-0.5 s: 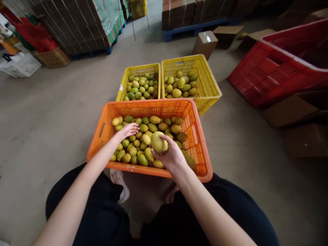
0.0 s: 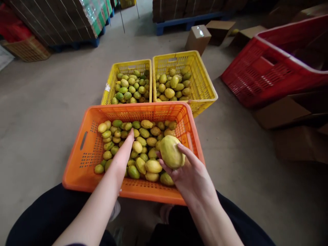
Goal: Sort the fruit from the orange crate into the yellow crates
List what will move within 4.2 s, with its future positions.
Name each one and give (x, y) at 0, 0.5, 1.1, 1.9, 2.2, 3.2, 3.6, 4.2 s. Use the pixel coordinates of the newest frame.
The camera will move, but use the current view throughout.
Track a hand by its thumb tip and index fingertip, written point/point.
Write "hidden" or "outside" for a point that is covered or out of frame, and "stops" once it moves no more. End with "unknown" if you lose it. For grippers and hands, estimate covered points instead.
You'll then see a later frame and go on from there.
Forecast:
smooth yellow-green citron: (172, 152) (178, 143) (142, 175) (117, 180) (118, 187) (116, 145) (111, 139) hidden
bumpy green-yellow citron: hidden (128, 131) (94, 153) (82, 175) (85, 176) (119, 153) (106, 166) (120, 157)
right hand: (176, 142)/(170, 140) (187, 131)/(182, 131) (148, 152)/(132, 149) (121, 157)/(110, 162) (123, 167)/(109, 170) (115, 141)/(116, 131) (83, 195)/(91, 155) (113, 160)/(118, 139)

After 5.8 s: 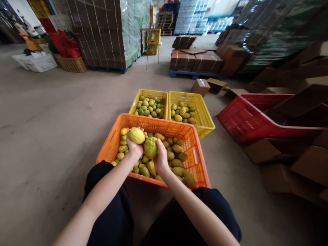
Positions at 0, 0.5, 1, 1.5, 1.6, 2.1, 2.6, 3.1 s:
smooth yellow-green citron: (136, 135) (139, 134) (146, 132) (144, 134) (145, 134) (143, 135) (145, 135) (141, 137)
bumpy green-yellow citron: (151, 147) (153, 150) (170, 139) (165, 141) (167, 140) (168, 141) (162, 139) (158, 141)
left hand: (131, 129)/(138, 127) (134, 128)/(140, 126) (139, 125)/(151, 128) (139, 127)/(150, 129) (141, 127)/(151, 128) (139, 124)/(147, 127) (141, 128)/(148, 126) (136, 127)/(144, 129)
right hand: (157, 139)/(152, 140) (158, 136)/(152, 140) (175, 131)/(167, 131) (170, 132)/(163, 134) (172, 132)/(165, 133) (170, 134)/(167, 132) (165, 134)/(162, 132) (151, 153)/(158, 130)

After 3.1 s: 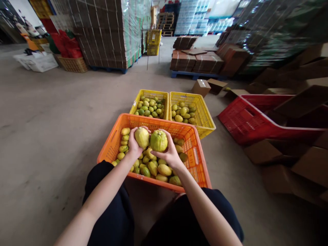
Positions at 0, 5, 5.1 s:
left hand: (137, 127)/(145, 129) (148, 143)/(146, 136) (150, 134)/(151, 131)
right hand: (152, 153)/(159, 131) (156, 139)/(158, 140) (153, 140)/(155, 142)

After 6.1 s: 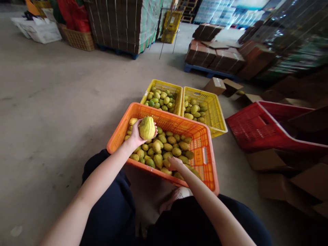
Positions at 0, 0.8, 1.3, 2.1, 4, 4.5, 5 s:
ridged yellow citron: (147, 128) (148, 127) (151, 128) (160, 128) (166, 127) (168, 124) (170, 127)
smooth pale yellow citron: (168, 163) hidden hidden (183, 134) (185, 134) (185, 135) (188, 133)
left hand: (143, 120)/(155, 120) (145, 119)/(154, 119) (148, 119)/(156, 119) (157, 118)/(166, 117) (162, 118)/(168, 114) (162, 119)/(167, 118) (164, 118)/(169, 115)
right hand: (169, 172)/(166, 164) (157, 160)/(158, 152) (157, 171)/(153, 155) (179, 145)/(186, 120) (190, 125)/(186, 126) (188, 130)/(186, 129) (194, 126)/(187, 125)

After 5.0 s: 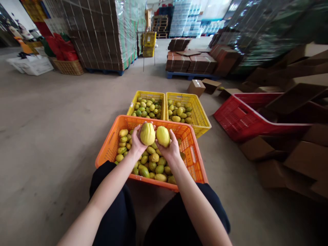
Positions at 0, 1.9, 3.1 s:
ridged yellow citron: (148, 133) (145, 143) (157, 135)
smooth pale yellow citron: (163, 136) hidden (142, 131)
right hand: (169, 129)/(163, 129) (140, 150)/(144, 133) (151, 141)/(159, 126)

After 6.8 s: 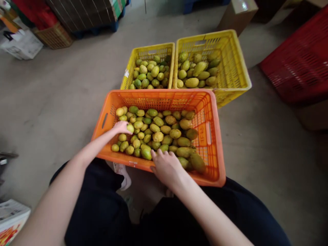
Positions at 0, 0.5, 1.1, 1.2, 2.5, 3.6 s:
round bumpy green citron: (130, 128) (107, 128) (99, 123) (99, 122) (104, 123) (110, 131)
left hand: (131, 135)/(129, 127) (95, 118)/(112, 115) (95, 110)/(102, 113) (95, 110)/(101, 112) (98, 115)/(100, 111) (100, 117)/(103, 117)
right hand: (153, 164)/(153, 152) (174, 155)/(177, 141) (159, 145)/(164, 144) (159, 146)/(164, 144) unknown

